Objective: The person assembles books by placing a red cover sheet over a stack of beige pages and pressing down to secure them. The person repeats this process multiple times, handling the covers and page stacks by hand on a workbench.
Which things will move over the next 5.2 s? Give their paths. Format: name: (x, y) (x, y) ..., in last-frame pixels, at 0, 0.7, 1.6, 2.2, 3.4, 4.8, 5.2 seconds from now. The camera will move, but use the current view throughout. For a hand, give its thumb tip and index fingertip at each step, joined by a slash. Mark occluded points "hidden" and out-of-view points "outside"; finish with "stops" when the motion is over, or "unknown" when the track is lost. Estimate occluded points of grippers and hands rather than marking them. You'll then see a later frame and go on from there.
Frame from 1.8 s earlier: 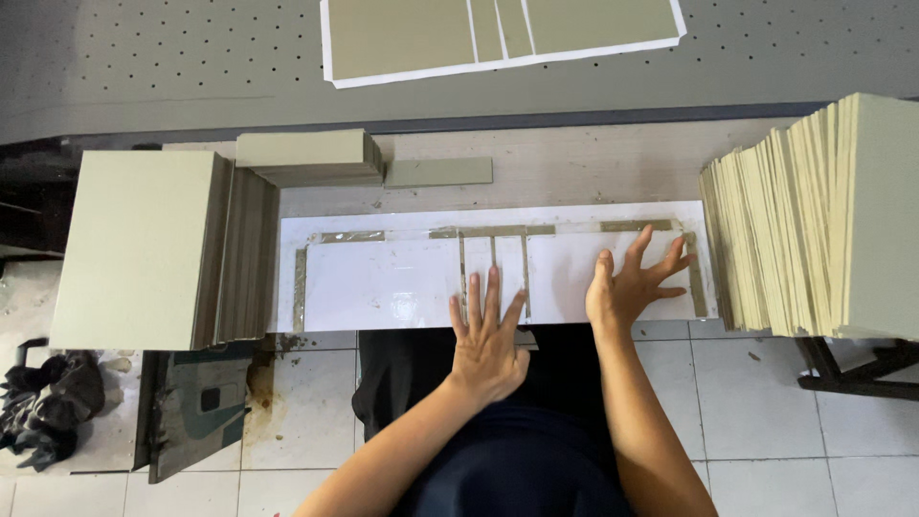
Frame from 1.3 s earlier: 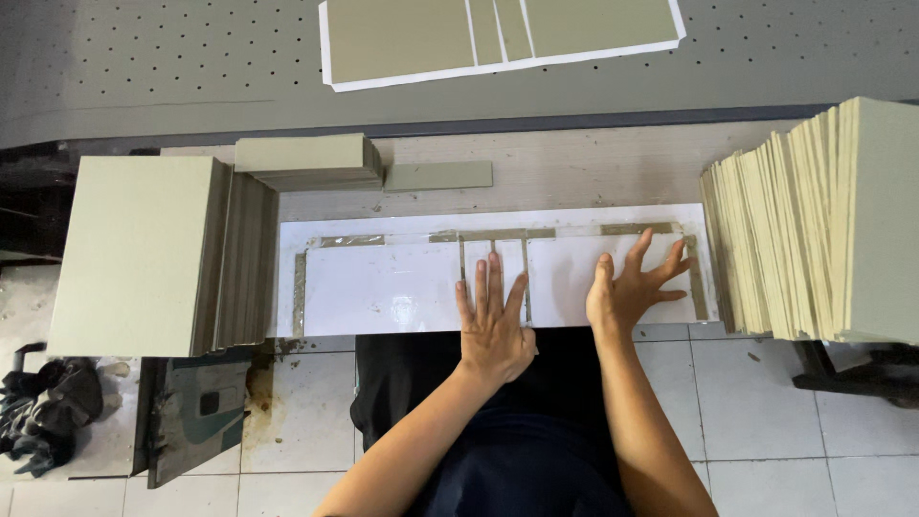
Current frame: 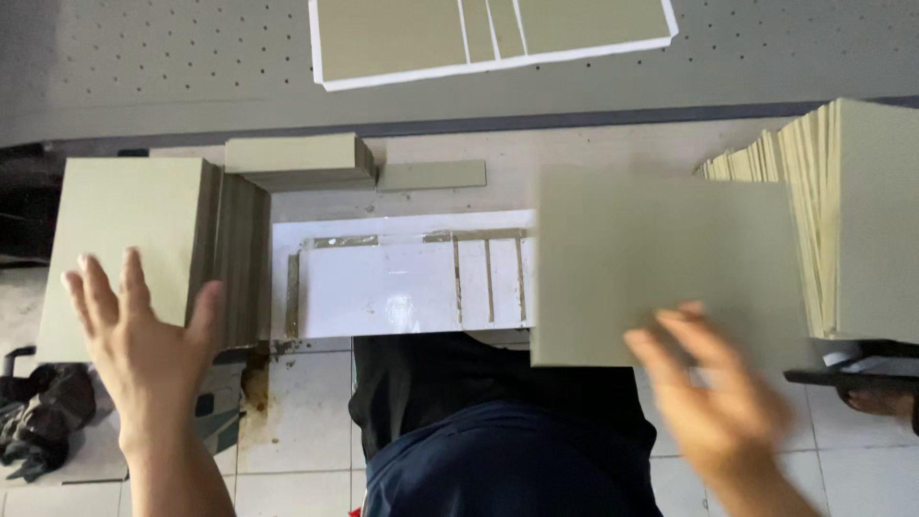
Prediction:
large beige cardboard panel: (668, 269) (607, 293) stops
large beige cardboard panel: (122, 258) (120, 278) (385, 309) (377, 301) stops
narrow cardboard spine strip: (432, 175) (432, 175) (432, 175) (432, 175) (515, 250) (503, 292) (503, 292)
left hand: (207, 284)/(139, 255) (158, 341)/(145, 282) (348, 352)/(372, 336) (339, 350)/(361, 320) (399, 346)/(402, 313) (507, 295)/(501, 258) (446, 313)/(429, 267)
right hand: (679, 323)/(658, 329) (602, 332)/(584, 332) (428, 374)/(416, 325) (415, 355)/(410, 312) (535, 282)/(539, 252) (474, 214)/(469, 185) (466, 180)/(463, 176)

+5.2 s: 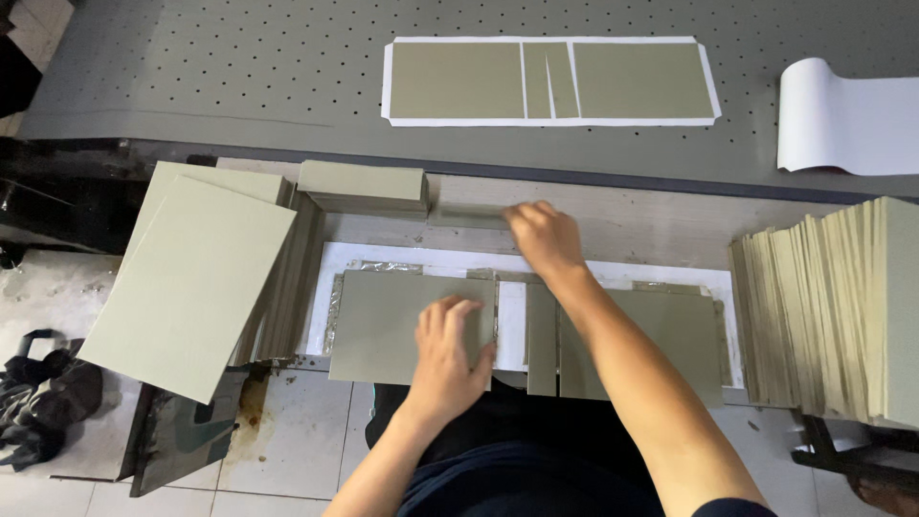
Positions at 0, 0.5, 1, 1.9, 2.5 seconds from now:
red cover sheet with white back: (854, 122) (854, 122) (854, 122) (854, 122) (866, 97)
narrow cardboard spine strip: (474, 215) (515, 343) (512, 337) (505, 353) (505, 353)
left hand: (489, 351)/(479, 304) (497, 340)/(510, 317) (510, 335)/(516, 308) (513, 327)/(502, 289) (462, 306)/(450, 288)
right hand: (516, 225)/(513, 221) (527, 364)/(522, 346) (520, 354)/(521, 356) (579, 319)/(606, 274) (747, 158)/(738, 132)

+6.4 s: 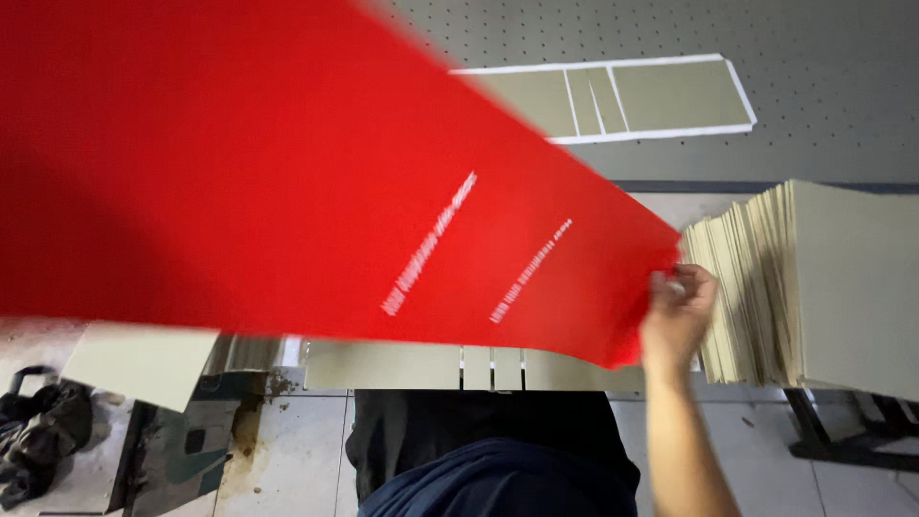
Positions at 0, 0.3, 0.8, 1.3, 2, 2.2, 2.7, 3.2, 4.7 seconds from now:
red cover sheet with white back: (330, 208) (454, 345) (476, 341) (478, 345) (484, 352) (489, 354) (501, 355) (502, 353) (495, 346)
right hand: (652, 275)/(675, 271) (684, 323)/(677, 299) (687, 327)/(670, 301) (682, 322)/(665, 293) (679, 325)/(664, 299) (672, 311)/(674, 313) (690, 322)/(678, 307) (690, 318)/(679, 306) (517, 315)/(533, 277)

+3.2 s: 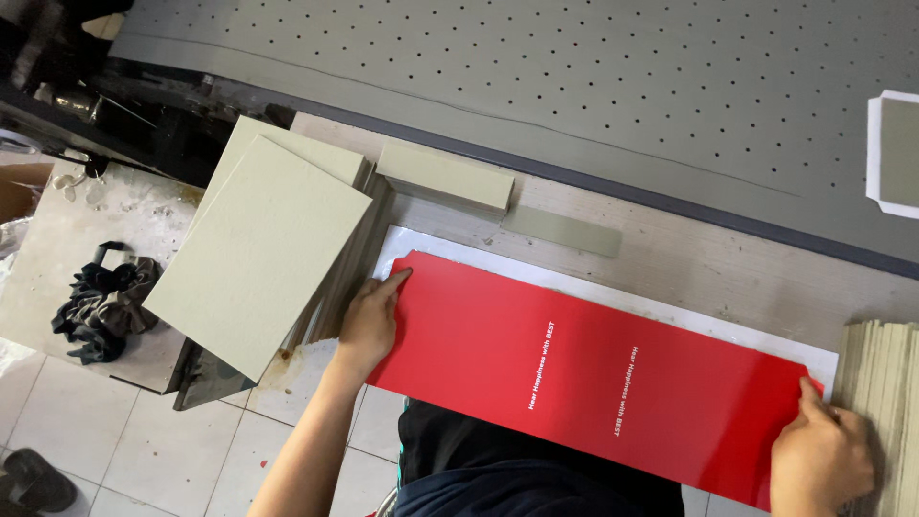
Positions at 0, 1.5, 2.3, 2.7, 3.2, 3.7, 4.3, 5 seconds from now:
left hand: (387, 295)/(405, 270) (563, 326)/(546, 275) (594, 327)/(597, 284) (570, 337)/(571, 293) (591, 349)/(595, 305) (557, 335)/(556, 287) (522, 348)/(518, 302) (452, 294)/(428, 253)
right hand: (811, 405)/(803, 387) (617, 349)/(651, 314) (604, 339)/(641, 306) (626, 379)/(655, 345) (610, 307)/(646, 281) (649, 390)/(688, 358) (678, 385)/(721, 357) (747, 379)/(795, 354)

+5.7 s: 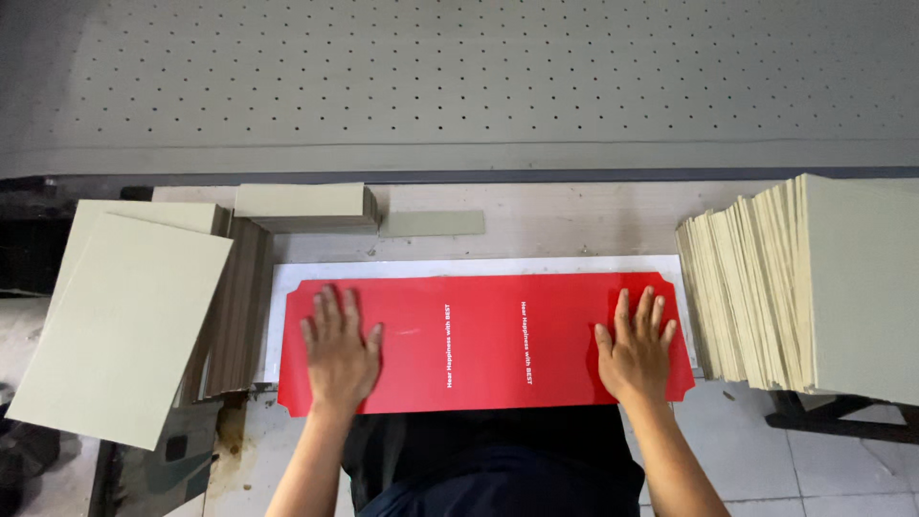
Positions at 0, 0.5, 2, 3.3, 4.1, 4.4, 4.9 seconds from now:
red cover sheet with white back: (485, 342) (485, 342) (490, 349) (486, 165) (748, 95) stops
large beige cardboard panel: hidden hidden hidden (614, 205) (673, 8) stops
large beige cardboard panel: hidden hidden hidden (362, 205) (508, 37) stops
narrow cardboard spine strip: hidden hidden hidden (542, 99) (755, 113) stops
narrow cardboard spine strip: hidden hidden hidden (489, 160) (648, 75) stops
large beige cardboard panel: (864, 284) (864, 284) (864, 284) (864, 284) (861, 282) (879, 284) (531, 343)
left hand: (383, 327)/(351, 292) (406, 334)/(379, 295) (445, 402)/(451, 397) (284, 199)/(275, 76) (475, 348)/(493, 317) (474, 373)/(513, 365) (466, 347)/(485, 359)
right hand: (599, 325)/(624, 294) (588, 317)/(611, 282) (538, 388)/(534, 384) (639, 189)/(658, 177) (768, 315)/(825, 270) (811, 364)/(793, 304) (582, 404)/(573, 373)

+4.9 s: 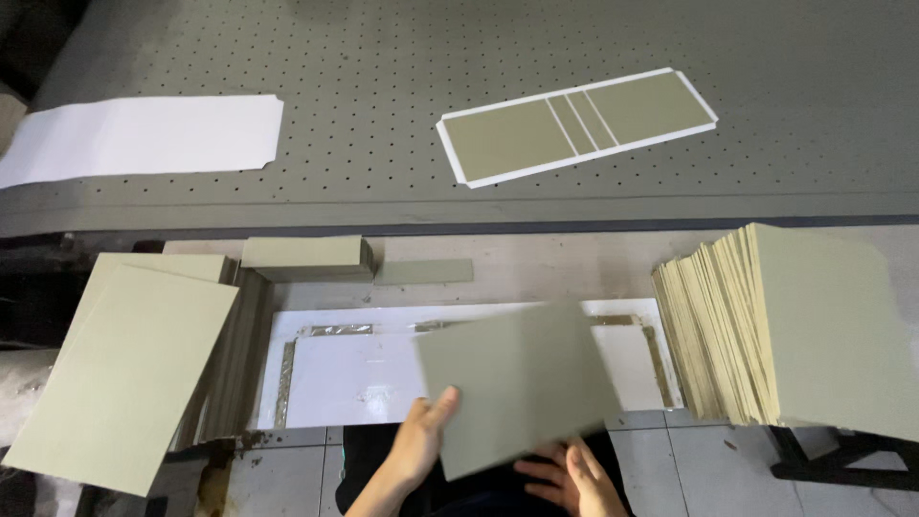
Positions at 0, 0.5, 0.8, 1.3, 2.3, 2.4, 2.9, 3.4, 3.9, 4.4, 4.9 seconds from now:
large beige cardboard panel: (517, 388) (591, 404) (585, 385) (586, 399) (585, 387) stops
large beige cardboard panel: (124, 376) (124, 376) (128, 376) (106, 364) (373, 427) (375, 430) (377, 418) (378, 412) (367, 407) (372, 395) (370, 393)
left hand: (455, 393)/(473, 406) (204, 396)/(158, 363) (211, 414)/(163, 372) (116, 408)/(110, 381) (350, 494)/(377, 465) (350, 496)/(378, 466) (355, 480)/(382, 457) (362, 477)/(385, 458) (353, 478)/(372, 461) (356, 452)/(353, 415) (350, 458)/(348, 411)
right hand: (570, 451)/(561, 421) (598, 444)/(589, 451) (586, 423)/(582, 434) (602, 442)/(605, 470) (593, 442)/(567, 405) (593, 441)/(568, 405) (591, 434)/(568, 408) (581, 452)/(565, 397) (432, 459)/(415, 433) (427, 448)/(413, 414) (421, 450)/(409, 411)

